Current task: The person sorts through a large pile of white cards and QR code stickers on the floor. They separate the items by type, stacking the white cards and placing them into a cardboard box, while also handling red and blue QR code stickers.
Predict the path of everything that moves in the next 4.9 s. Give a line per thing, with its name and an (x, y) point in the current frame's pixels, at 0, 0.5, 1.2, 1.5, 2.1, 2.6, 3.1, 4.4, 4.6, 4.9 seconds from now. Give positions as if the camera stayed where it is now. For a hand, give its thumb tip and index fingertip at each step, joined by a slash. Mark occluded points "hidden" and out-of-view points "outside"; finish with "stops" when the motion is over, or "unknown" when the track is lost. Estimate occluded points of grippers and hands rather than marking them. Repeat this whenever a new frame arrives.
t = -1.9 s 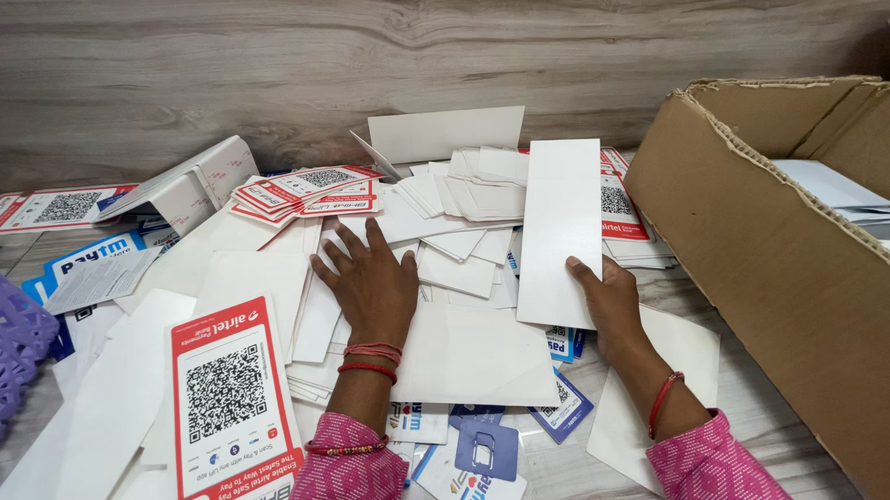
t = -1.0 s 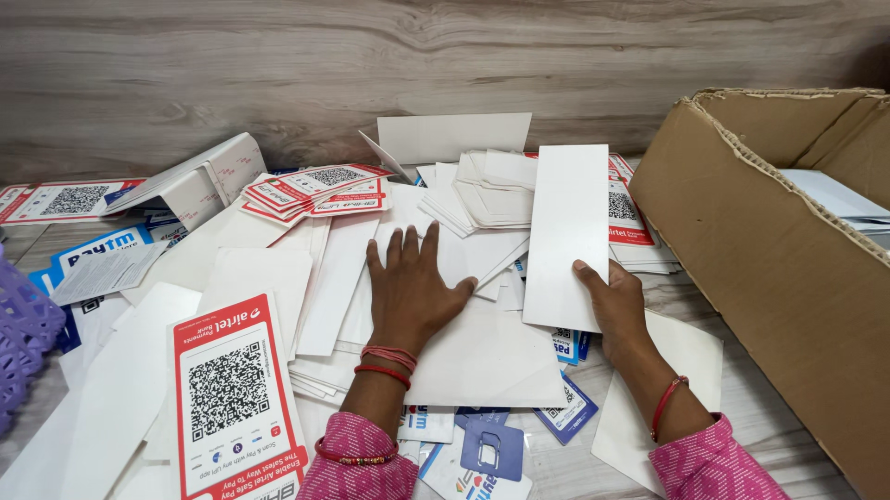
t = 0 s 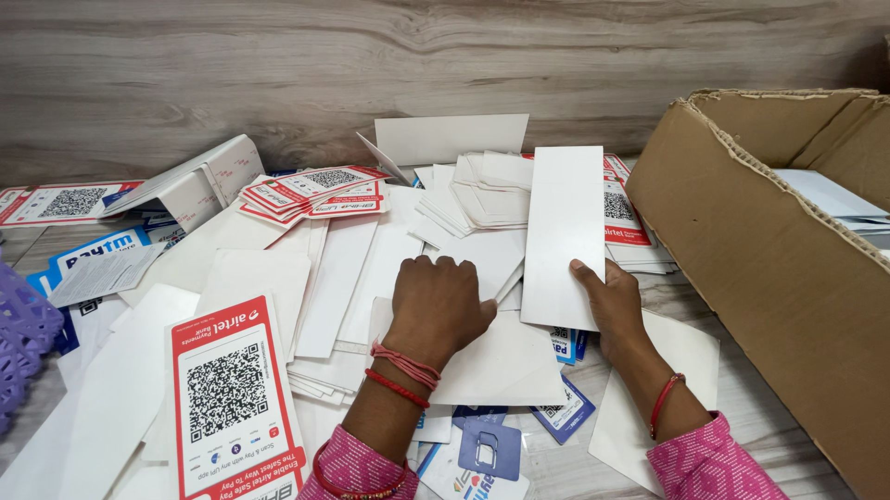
stack of long white cards: (565, 237) (565, 237) (580, 239) (552, 257) (568, 184) (448, 243) (463, 268) (473, 285) (477, 290) (461, 277)
long white card: (481, 257) (483, 261) (499, 218) (531, 203) (555, 270) hidden hidden hidden hidden hidden
long white card: hidden hidden hidden hidden (461, 268) (461, 268) (556, 254) (608, 204) (478, 286) hidden
left hand: (490, 310)/(455, 298) (488, 325)/(451, 271) (480, 238)/(459, 252) (515, 219)/(500, 218) (594, 324)/(561, 250) (422, 230)/(403, 224) (430, 233)/(433, 220) (435, 234)/(449, 243) (439, 235)/(450, 243) (418, 238)/(429, 233)
right hand: (573, 263)/(571, 263) (575, 265)/(570, 267) (591, 263)/(589, 251) (566, 273)/(563, 256) (587, 261)/(562, 251) (505, 318)/(510, 281) (551, 291)/(566, 259) (631, 232)/(605, 235) (526, 284)/(514, 273) (524, 329)/(515, 247)

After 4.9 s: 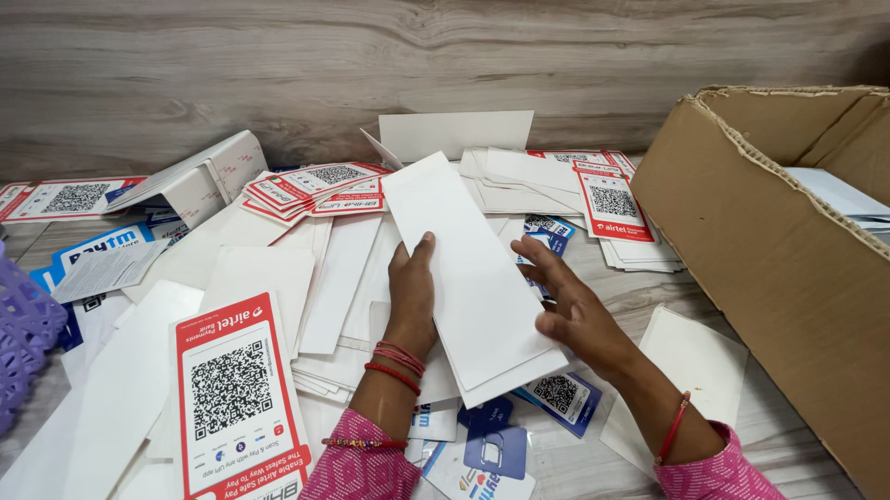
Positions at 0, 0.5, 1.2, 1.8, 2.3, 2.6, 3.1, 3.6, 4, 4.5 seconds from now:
stack of long white cards: (470, 275) (468, 256) (477, 255) (474, 255) (474, 257) (474, 254) (471, 252) (456, 240) (418, 218) (418, 220)
long white card: hidden hidden hidden hidden hidden hidden hidden (556, 277) (534, 250) (549, 243)
left hand: (428, 235)/(438, 231) (448, 233)/(447, 226) (464, 243)/(464, 236) (464, 242)/(462, 236) (463, 242)/(461, 233) (463, 240)/(462, 235) (462, 240)/(461, 234) (441, 230)/(439, 224) (409, 223)/(407, 214) (403, 225)/(407, 216)
right hand: (535, 328)/(525, 246) (500, 371)/(506, 259) (595, 257)/(648, 220) (591, 260)/(622, 232) (579, 254)/(626, 228) (602, 256)/(642, 220) (561, 304)/(563, 256) (551, 283)/(554, 245) (586, 254)/(576, 242) (631, 241)/(609, 242)

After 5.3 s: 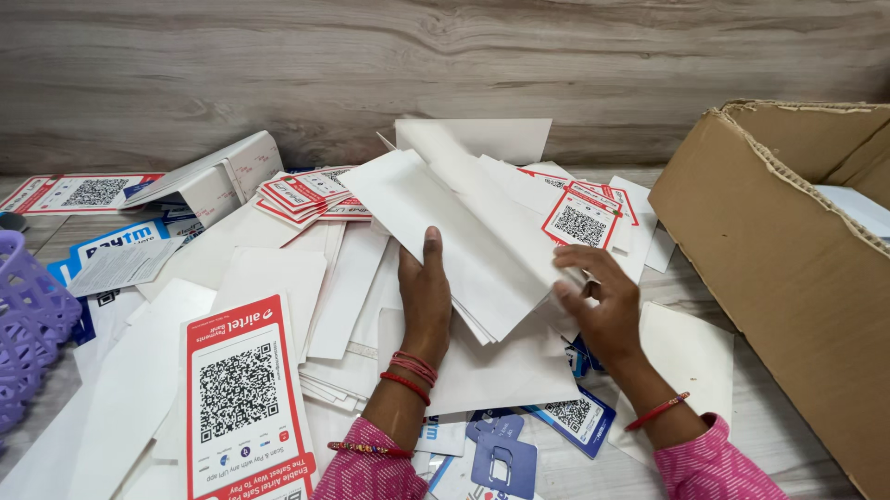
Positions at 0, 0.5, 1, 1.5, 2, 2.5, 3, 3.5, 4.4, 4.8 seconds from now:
stack of long white cards: (442, 244) (445, 244) (449, 247) (448, 225) (467, 248) (471, 252) (472, 255) (469, 255) (426, 227) (410, 224)
long white card: (494, 208) (445, 239) hidden hidden hidden hidden hidden hidden hidden hidden
long white card: hidden hidden (563, 248) (578, 227) (585, 187) (477, 256) hidden hidden hidden hidden
long white card: hidden hidden hidden hidden hidden hidden hidden (566, 266) (570, 260) (684, 155)
bunch of small red QR stickers: (581, 222) (581, 222) (581, 222) (581, 222) (581, 222) (581, 222) (581, 222) (581, 222) (581, 222) (586, 158)
left hand: (433, 229)/(426, 219) (444, 242)/(436, 231) (449, 242)/(446, 234) (433, 230)/(439, 219) (468, 239)/(464, 236) (478, 252)/(466, 246) (474, 249)/(469, 246) (469, 246)/(468, 246) (436, 232)/(427, 221) (423, 230)/(414, 220)
right hand: (559, 277)/(556, 263) (584, 290)/(575, 271) (597, 277)/(600, 253) (657, 241)/(667, 246) (647, 236)/(630, 239) (572, 265)/(565, 262) (548, 314)/(556, 267) (561, 305)/(579, 249) (608, 281)/(609, 269) (708, 242)/(670, 215)

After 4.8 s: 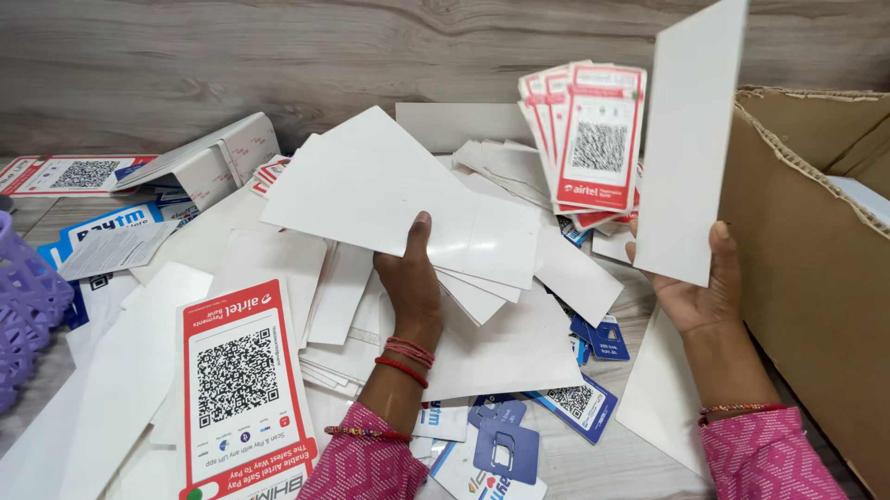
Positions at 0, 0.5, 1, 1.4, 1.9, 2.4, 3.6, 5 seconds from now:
stack of long white cards: (410, 210) (453, 243) (452, 239) (448, 226) (464, 242) (476, 256) stops
long white card: (690, 142) (453, 239) hidden hidden hidden hidden hidden hidden
long white card: (570, 271) (570, 271) (546, 244) (568, 201) (462, 235) hidden hidden hidden
long white card: hidden (626, 253) (626, 253) (626, 253) (626, 253) (626, 253) (617, 236) (612, 224)
bunch of small red QR stickers: (594, 142) (626, 196) (626, 196) (626, 196) (626, 196) (626, 196) (626, 196) (640, 143)
left hand: (424, 215)/(414, 206) (474, 240)/(466, 237) (451, 227)/(448, 222) (447, 219)/(445, 212) (490, 237)/(463, 229) (475, 250)/(461, 237) stops
right hand: (712, 230)/(673, 203) (517, 303)/(511, 276) (549, 303)/(564, 246) (603, 257)/(614, 233) (532, 296)/(529, 270) (596, 276)/(620, 250) (615, 246)/(640, 244) (618, 250)/(633, 203)

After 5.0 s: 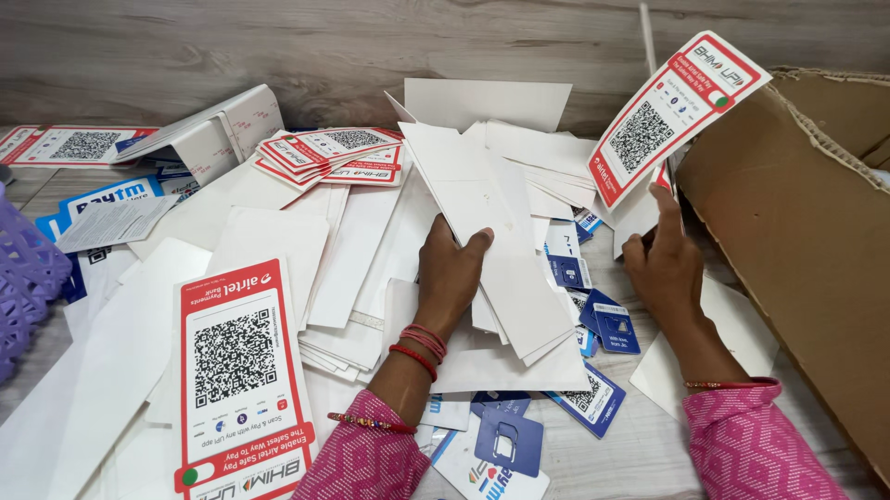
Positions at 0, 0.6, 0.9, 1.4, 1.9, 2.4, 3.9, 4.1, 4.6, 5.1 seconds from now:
stack of long white cards: (489, 239) (492, 241) (491, 241) (489, 245) (439, 203) (483, 246) (691, 111) (665, 164) (636, 162) (597, 200)
long white card: (640, 208) (578, 218) (559, 223) (563, 226) (624, 193) (542, 242) hidden hidden hidden hidden
bunch of small red QR stickers: (667, 122) (652, 148) (655, 202) (655, 202) (647, 157) (672, 210) stops
left hand: (487, 232)/(470, 224) (486, 232)/(470, 227) (487, 232)/(471, 226) (479, 228)/(467, 218) (408, 199)/(401, 182) (501, 246)/(469, 228) (577, 276)/(530, 202) (568, 278)/(540, 228) (553, 242)/(528, 242) (530, 239)/(532, 266)
right hand: (637, 237)/(657, 187) (563, 256)/(553, 246) (534, 269)/(527, 241) (540, 264)/(560, 230) (644, 201)/(653, 188) (488, 310)/(483, 300) (652, 188)/(641, 175) (567, 275)/(568, 263) (551, 294)/(564, 273) (560, 274)/(644, 208)

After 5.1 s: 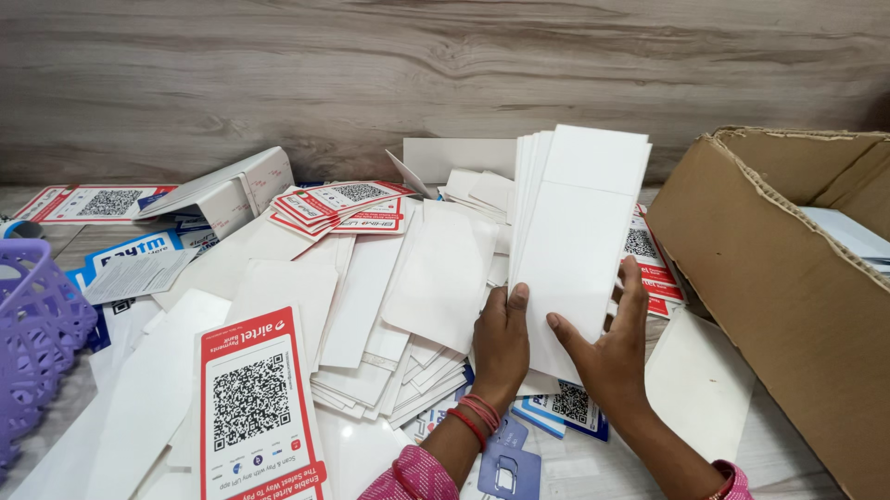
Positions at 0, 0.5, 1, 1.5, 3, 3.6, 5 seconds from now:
stack of long white cards: (577, 250) (561, 270) outside outside hidden hidden hidden
large red Airtel QR sticker: (256, 410) (256, 410) (256, 410) (256, 410) (256, 410) (421, 300) (581, 295)
left hand: (521, 285)/(524, 310) (525, 287)/(542, 308) outside outside (191, 366)/(130, 331) (371, 331)/(322, 296) (473, 367)/(437, 287)
right hand: (548, 316)/(617, 257) (590, 337)/(568, 305) outside (854, 325)/(861, 288) (444, 406)/(435, 359) (403, 395)/(406, 321) (512, 324)/(526, 286)

